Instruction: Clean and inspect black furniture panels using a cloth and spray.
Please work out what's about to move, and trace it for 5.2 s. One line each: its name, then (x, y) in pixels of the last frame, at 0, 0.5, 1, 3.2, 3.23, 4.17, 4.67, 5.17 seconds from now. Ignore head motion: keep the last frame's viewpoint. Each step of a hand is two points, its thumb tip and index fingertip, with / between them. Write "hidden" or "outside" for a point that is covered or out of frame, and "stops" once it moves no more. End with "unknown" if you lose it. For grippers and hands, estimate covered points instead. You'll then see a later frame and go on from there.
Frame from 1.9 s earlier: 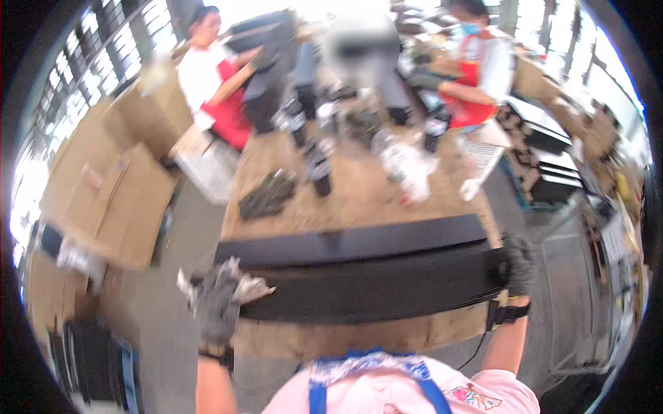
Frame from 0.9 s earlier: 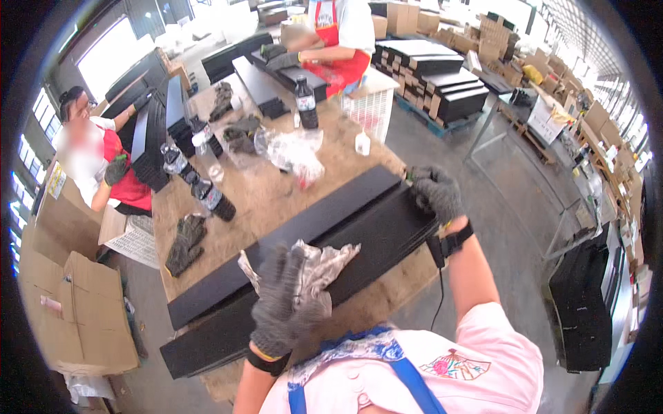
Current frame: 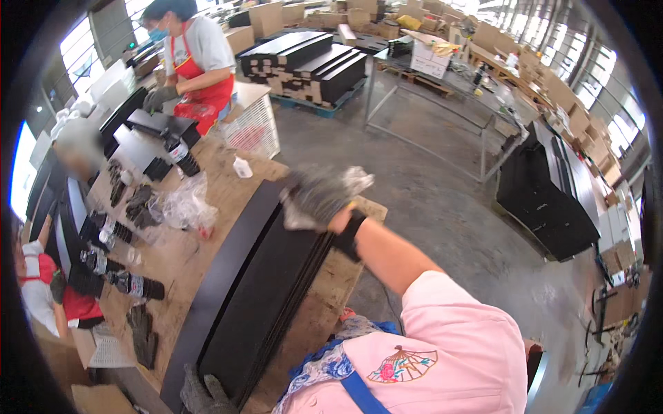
stained whitish cloth rag: (326, 197) (376, 159) (391, 167) (311, 216) (313, 215) (288, 240) (302, 211) (253, 302)
long black furniture panel: (264, 290) (264, 290) (210, 366) (227, 264) (229, 265) (214, 288) stops
left hand: (209, 377)/(192, 369) (271, 343)/(221, 314) (259, 348)/(220, 309) (231, 319)/(200, 273) (233, 321)/(202, 273) (221, 306)/(198, 265) (240, 370)/(203, 352) (258, 318)/(218, 298)
right hand: (294, 197)/(289, 191) (371, 162)/(365, 141) (384, 160)/(383, 142) (302, 184)/(299, 170) (305, 184)/(302, 170) (274, 235)/(259, 222) (275, 205)/(270, 203) (225, 280)/(212, 273)

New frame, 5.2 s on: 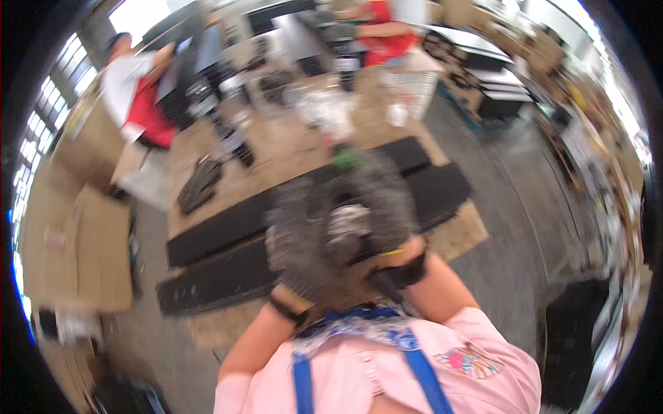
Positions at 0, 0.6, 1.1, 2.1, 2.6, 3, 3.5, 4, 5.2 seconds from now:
stained whitish cloth rag: (347, 228) (158, 295) (150, 319) (227, 180) stops
long black furniture panel: (264, 264) (264, 264) (264, 264) (264, 264) (264, 264) (264, 264) (264, 264) (242, 276) (250, 274)
small green scraper tool: (345, 159) (418, 152) (406, 162) (393, 182) (417, 177) (550, 91) hidden hidden hidden
left hand: (347, 243)/(323, 202) (170, 307)/(164, 301) (141, 308)/(135, 310) (285, 244)/(281, 192) (224, 267)/(207, 246) (179, 321)/(176, 318) (190, 303)/(177, 295) (195, 303)/(175, 295) (180, 310)/(164, 301)
right hand: (347, 191)/(340, 178) (427, 162)/(420, 146) (411, 165)/(405, 158) (405, 186)/(400, 175) (424, 178)/(414, 169) (558, 128)/(553, 102) (154, 300)/(151, 293) (175, 272)/(174, 269) (268, 234)/(274, 227)

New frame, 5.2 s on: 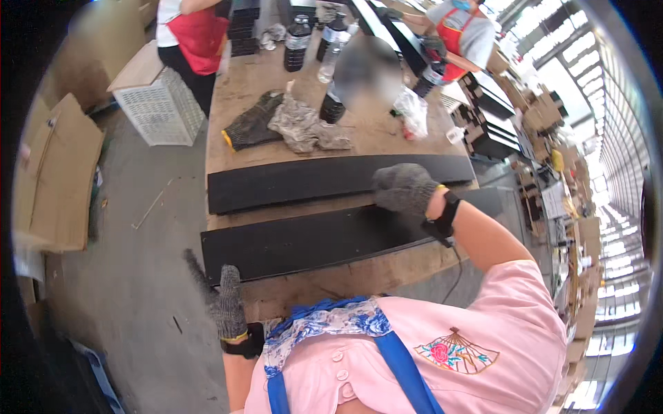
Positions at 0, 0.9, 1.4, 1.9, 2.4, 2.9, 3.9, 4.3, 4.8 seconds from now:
long black furniture panel: (352, 234) (399, 219) (405, 213) (398, 211) (390, 210) (346, 206) (352, 213) (355, 216) (354, 210)
left hand: (225, 268)/(192, 252) (327, 265)/(326, 197) (412, 242)/(417, 191) (403, 246)/(415, 192) (406, 242)/(417, 191) (257, 209)/(235, 182) (208, 230)/(213, 216) (212, 222)/(224, 214) (199, 215)/(211, 209)
right hand: (369, 197)/(371, 192) (455, 183)/(456, 185) (468, 180)/(469, 180) (494, 189)/(491, 191) (490, 215)/(491, 214) (485, 215)/(486, 212) (233, 289)/(238, 286) (276, 281)/(282, 278) (372, 243)/(376, 243)

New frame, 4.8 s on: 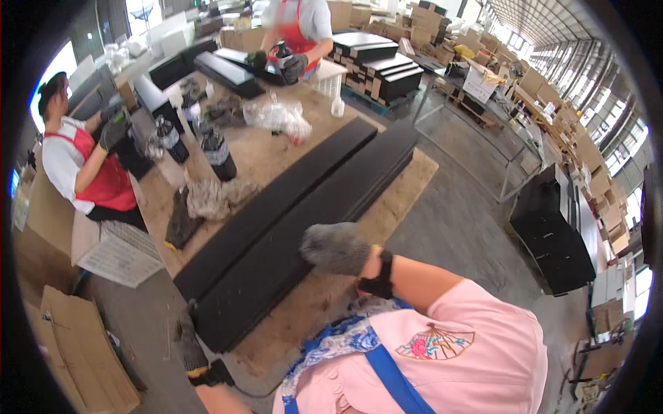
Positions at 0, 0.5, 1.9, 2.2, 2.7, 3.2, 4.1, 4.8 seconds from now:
long black furniture panel: (311, 228) (308, 236) (308, 236) (308, 236) (308, 236) (308, 236) (307, 256) (302, 247)
small green scraper tool: hidden hidden (337, 162) (438, 107) (378, 145) (411, 89) hidden hidden
left hand: (183, 314)/(190, 304) (315, 245)/(278, 201) (327, 207)/(300, 168) (344, 220)/(314, 181) (341, 213)/(323, 183) (187, 381)/(181, 372) (221, 326)/(205, 323) (227, 307)/(179, 309)
right hand: (309, 249)/(313, 247) (435, 147)/(430, 147) (354, 171)/(340, 165) (440, 113)/(434, 107) (381, 144)/(373, 142) (413, 90)/(402, 87) (187, 318)/(186, 310) (288, 222)/(290, 215)

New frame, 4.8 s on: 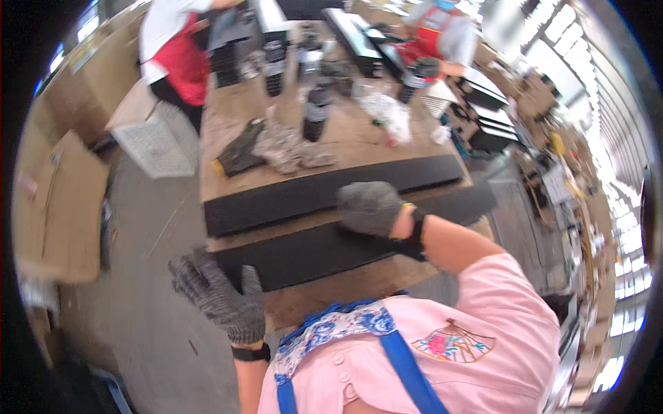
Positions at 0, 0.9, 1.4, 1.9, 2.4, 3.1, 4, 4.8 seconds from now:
long black furniture panel: (347, 246) (407, 216) (412, 211) (387, 223) (345, 234) (335, 230) (366, 235) (381, 183)
small green scraper tool: hidden hidden hidden hidden hidden hidden (416, 197) (449, 240)
left hand: (248, 267)/(198, 245) (378, 263)/(376, 200) (380, 254)/(385, 195) (307, 233)/(293, 201) (188, 264)/(188, 242) (247, 289)/(224, 273) (346, 264)/(332, 216) (389, 249)/(395, 186)
right hand: (348, 216)/(353, 211) (477, 174)/(474, 178) (492, 204)/(491, 206) (424, 238)/(423, 233) (271, 299)/(274, 290) (202, 288)/(202, 279) (427, 193)/(419, 190) (456, 235)/(449, 234)

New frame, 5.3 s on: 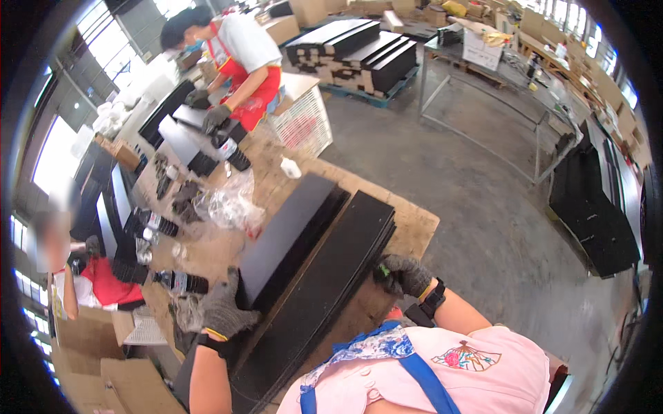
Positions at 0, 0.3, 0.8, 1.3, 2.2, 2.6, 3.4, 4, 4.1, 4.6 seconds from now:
long black furniture panel: (261, 264) (257, 290) stops
small green scraper tool: (383, 271) (382, 269) hidden hidden (393, 150) (342, 194) outside hidden hidden hidden
left hand: (257, 319)/(228, 269) (263, 306)/(236, 270) (292, 341)/(244, 271) (300, 354)/(249, 299) (323, 323)/(280, 302) (320, 306)/(288, 286) outside (246, 413)/(233, 410) (252, 407)/(239, 406) (248, 413)/(230, 412)
right hand: (388, 265)/(378, 269) (389, 261)/(378, 267) (386, 254)/(377, 257) (389, 257)/(379, 263) (392, 159)/(382, 154) (352, 185)/(331, 188) outside outside outside outside

